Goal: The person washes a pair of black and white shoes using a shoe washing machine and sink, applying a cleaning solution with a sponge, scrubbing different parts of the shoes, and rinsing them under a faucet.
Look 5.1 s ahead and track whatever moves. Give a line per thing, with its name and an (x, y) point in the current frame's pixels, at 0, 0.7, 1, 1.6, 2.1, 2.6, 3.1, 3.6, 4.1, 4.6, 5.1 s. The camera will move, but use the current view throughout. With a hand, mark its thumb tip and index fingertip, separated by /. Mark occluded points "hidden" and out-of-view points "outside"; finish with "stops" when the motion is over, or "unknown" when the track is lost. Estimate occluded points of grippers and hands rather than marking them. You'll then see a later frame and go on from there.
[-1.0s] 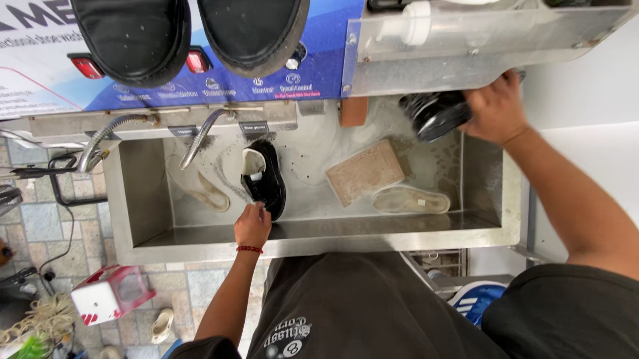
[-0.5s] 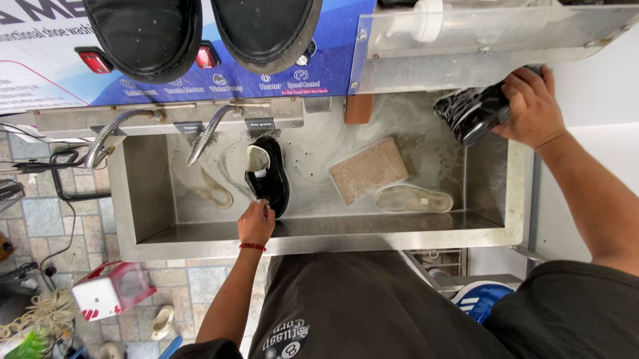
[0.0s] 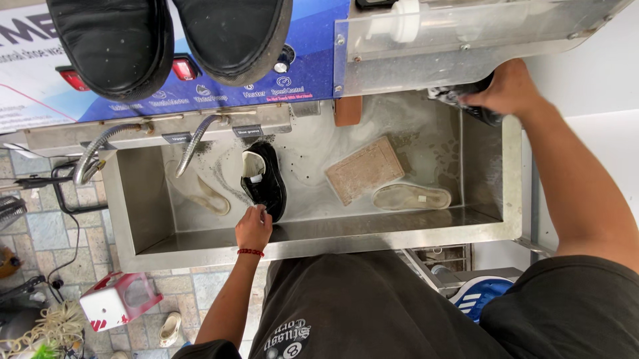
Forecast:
black and white sneaker: (471, 98) (488, 100) (489, 96) (455, 94) (457, 93) (454, 96) (471, 100) (522, 133) (354, 262) (280, 302) (310, 308)
left hand: (264, 213)/(264, 209) (265, 214)/(264, 210) (267, 213)/(266, 210) (267, 213)/(267, 210) (267, 213)/(266, 210) (266, 212)/(265, 209) (267, 213)/(265, 209) (269, 219)/(269, 214) (286, 256)/(303, 222) (207, 320)/(228, 290) outside/(149, 319)
right hand: (463, 105)/(493, 84) (478, 99)/(492, 63) (486, 99)/(500, 59) (431, 81)/(442, 47) (442, 77)/(455, 47) (436, 94)/(441, 65) (456, 99)/(474, 71) (501, 153)/(545, 119) (365, 279)/(360, 216) (294, 296)/(283, 227) (297, 296)/(278, 231)

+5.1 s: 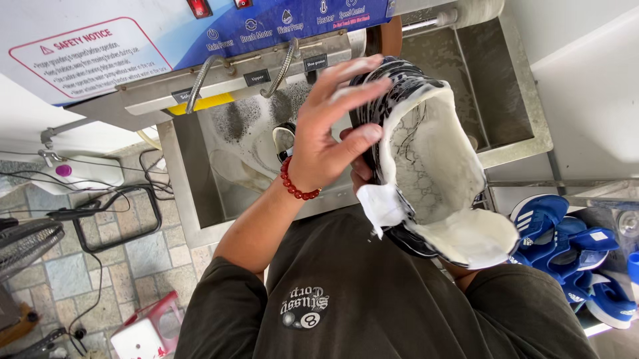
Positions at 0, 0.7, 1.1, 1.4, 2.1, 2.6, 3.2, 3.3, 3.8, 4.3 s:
black and white sneaker: (424, 165) (439, 145) (427, 133) (370, 142) (287, 134) (289, 143) (292, 142) (288, 141) (282, 142) (289, 144)
left hand: (373, 124)/(372, 80) (400, 75)/(400, 63) (391, 99)/(392, 51) (324, 107)/(326, 93) (250, 110)/(252, 107) (258, 113)/(262, 113) (271, 110)/(271, 102) (276, 108)/(274, 107) (277, 107)/(278, 110) (276, 100)/(277, 100)
right hand: (416, 147)/(376, 116) (418, 130)/(371, 119) (426, 114)/(379, 115) (406, 107)/(372, 119) (296, 138)/(297, 116) (293, 160)/(299, 132) (295, 164)/(310, 132) (292, 161)/(303, 129) (278, 169)/(280, 135) (296, 179)/(302, 142)

